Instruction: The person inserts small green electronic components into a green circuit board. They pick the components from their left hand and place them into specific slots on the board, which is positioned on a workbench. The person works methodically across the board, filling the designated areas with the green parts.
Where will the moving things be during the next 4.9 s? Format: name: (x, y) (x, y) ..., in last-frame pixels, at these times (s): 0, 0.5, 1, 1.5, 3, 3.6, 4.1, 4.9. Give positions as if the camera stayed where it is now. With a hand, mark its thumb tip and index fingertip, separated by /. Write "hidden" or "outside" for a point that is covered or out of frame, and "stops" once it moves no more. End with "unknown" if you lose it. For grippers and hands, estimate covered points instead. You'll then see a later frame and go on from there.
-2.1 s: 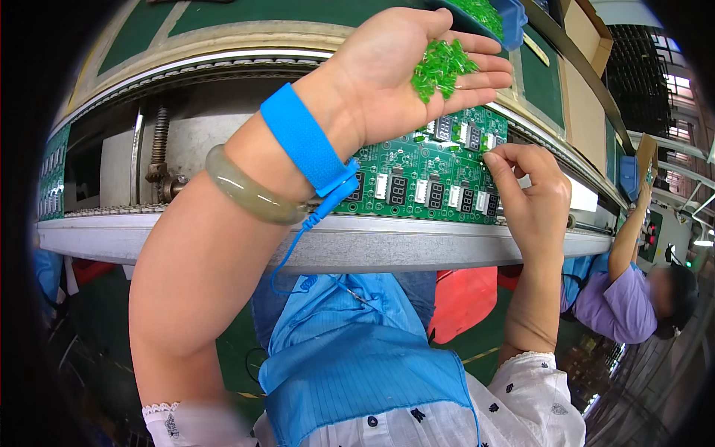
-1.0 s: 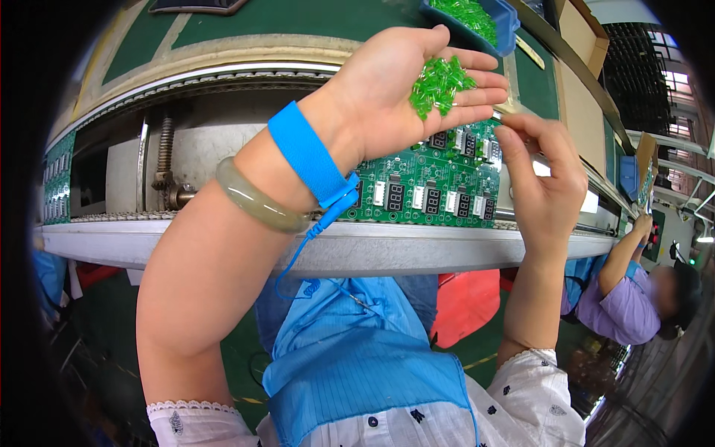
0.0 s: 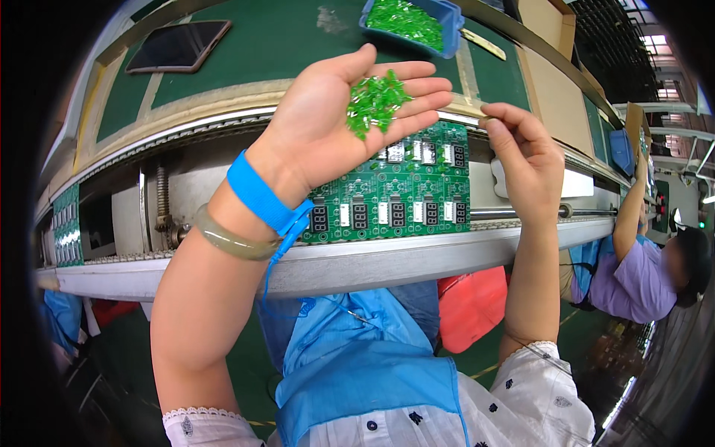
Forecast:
handful of green LEDs: (375, 103) (368, 108) (371, 109) (373, 110) (390, 124) (382, 117) (382, 117) (388, 119)
single green LED: (483, 121) (467, 151) (468, 151) (468, 153) hidden hidden hidden hidden
single green LED: hidden hidden hidden hidden (447, 122) (484, 161) (469, 160) (467, 162)
right hand: (490, 124)/(484, 108) (477, 157)/(471, 142) (478, 158)/(476, 140) (479, 158)/(476, 132) (449, 131)/(442, 108) (490, 163)/(484, 151) (476, 168)/(476, 157) (475, 167)/(478, 159)

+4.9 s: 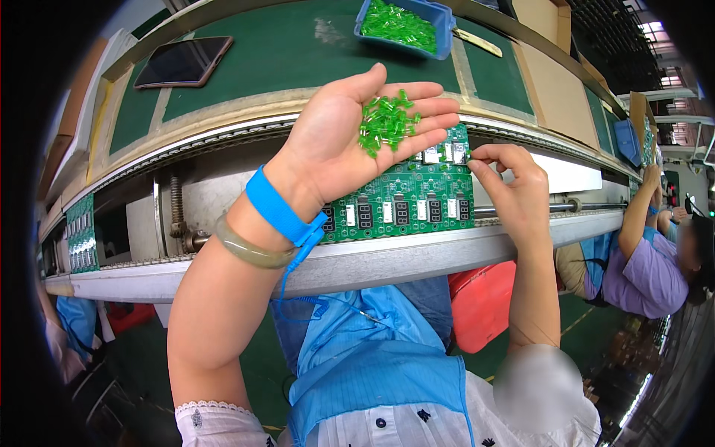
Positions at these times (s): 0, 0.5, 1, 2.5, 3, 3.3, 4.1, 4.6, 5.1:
handful of green LEDs: (388, 122) (396, 129) (393, 127) (392, 129) (395, 133) (397, 136) (394, 131) hidden hidden
single green LED: hidden (426, 130) (471, 143) (470, 165) hidden hidden hidden hidden hidden
single green LED: hidden hidden hidden hidden hidden (425, 142) (476, 199) stops
left hand: (378, 64)/(433, 89) (389, 71)/(445, 100) (387, 68)/(440, 100) (387, 69)/(441, 99) (391, 75)/(442, 105) (397, 81)/(445, 107) (395, 74)/(445, 106) unknown
right hand: (477, 165)/(480, 157) (442, 139)/(438, 122) (476, 148)/(476, 133) (479, 174)/(480, 163) (451, 146)/(447, 126) (441, 146)/(433, 126) (481, 205)/(481, 194) stops

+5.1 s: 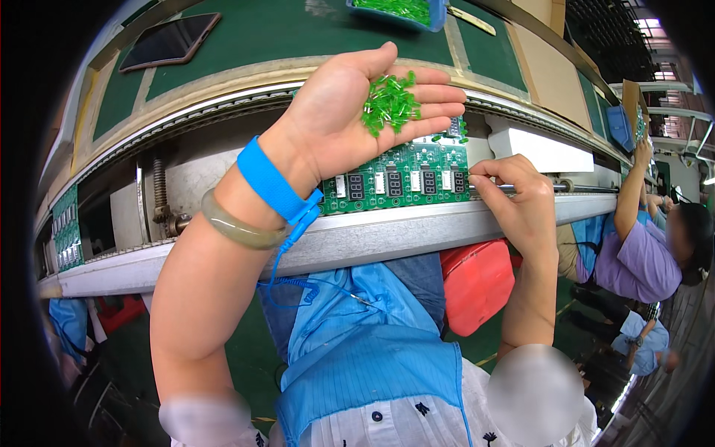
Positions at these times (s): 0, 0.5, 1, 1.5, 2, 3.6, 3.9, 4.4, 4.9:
single green LED: hidden hidden hidden (418, 89) (486, 134) (469, 180) stops
single green LED: hidden hidden hidden hidden hidden (420, 95) (442, 94) (497, 169) (478, 190)
right hand: (476, 181)/(478, 171) (476, 182)/(476, 173) (468, 130)/(468, 116) (435, 96)/(425, 78) (492, 142)/(490, 123) (440, 104)/(431, 88) (452, 107)/(447, 92) (501, 175)/(496, 156) (487, 198)/(486, 183)

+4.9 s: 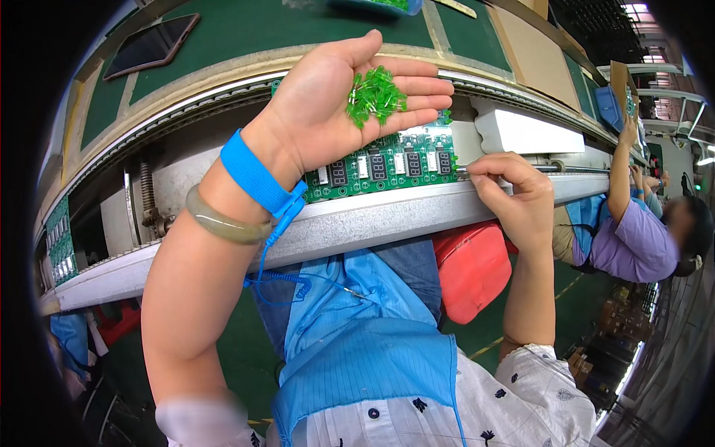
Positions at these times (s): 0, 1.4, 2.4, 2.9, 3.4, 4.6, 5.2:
handful of green LEDs: hidden (382, 98) (378, 94) (376, 91) (377, 90) (378, 87) (381, 84)
single green LED: hidden (405, 98) (436, 100) (431, 151) (429, 154) stops
right hand: (476, 179)/(473, 163) (425, 105)/(417, 84) (449, 108)/(443, 89) (449, 151)/(436, 124) (446, 150)/(429, 124) stops

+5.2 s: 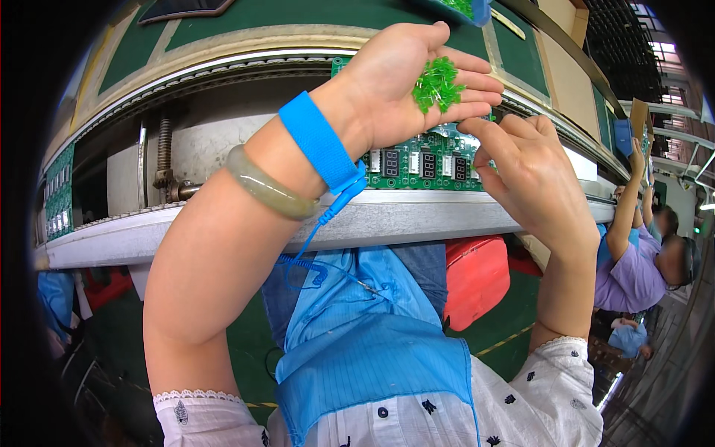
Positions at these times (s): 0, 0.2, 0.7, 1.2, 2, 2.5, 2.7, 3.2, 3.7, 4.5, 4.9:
single green LED: hidden hidden hidden (459, 102) (489, 104) (486, 168) (476, 175) (471, 173) (471, 172) stops
right hand: (492, 158)/(476, 133) (488, 157)/(475, 134) (489, 121)/(488, 105) (472, 112)/(471, 93) (495, 110)/(492, 93) (498, 177)/(498, 165) (490, 183)/(492, 175) (487, 182)/(486, 171) (485, 181)/(485, 172) (488, 178)/(491, 168) (493, 177)/(494, 168)

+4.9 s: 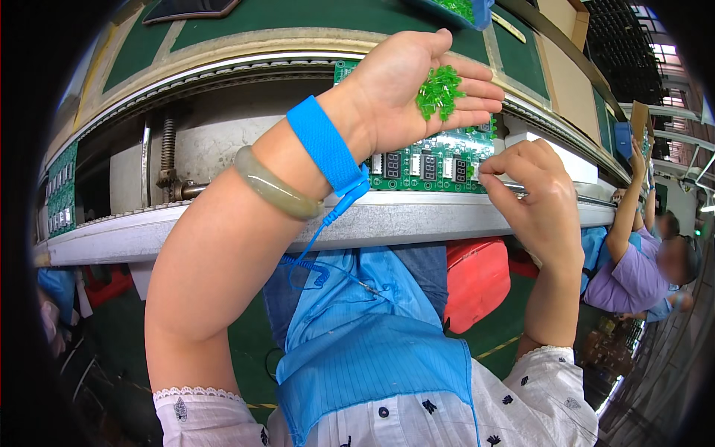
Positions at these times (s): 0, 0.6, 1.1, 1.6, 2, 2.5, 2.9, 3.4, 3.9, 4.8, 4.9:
right hand: (493, 179)/(495, 170) (478, 184)/(481, 179) (496, 186)/(496, 175) (498, 185)/(496, 170) (498, 184)/(495, 172) (494, 183)/(491, 166) (492, 184)/(487, 168) (486, 179)/(469, 156) (485, 180)/(470, 152) (476, 107)/(473, 93) (475, 107)/(475, 95)

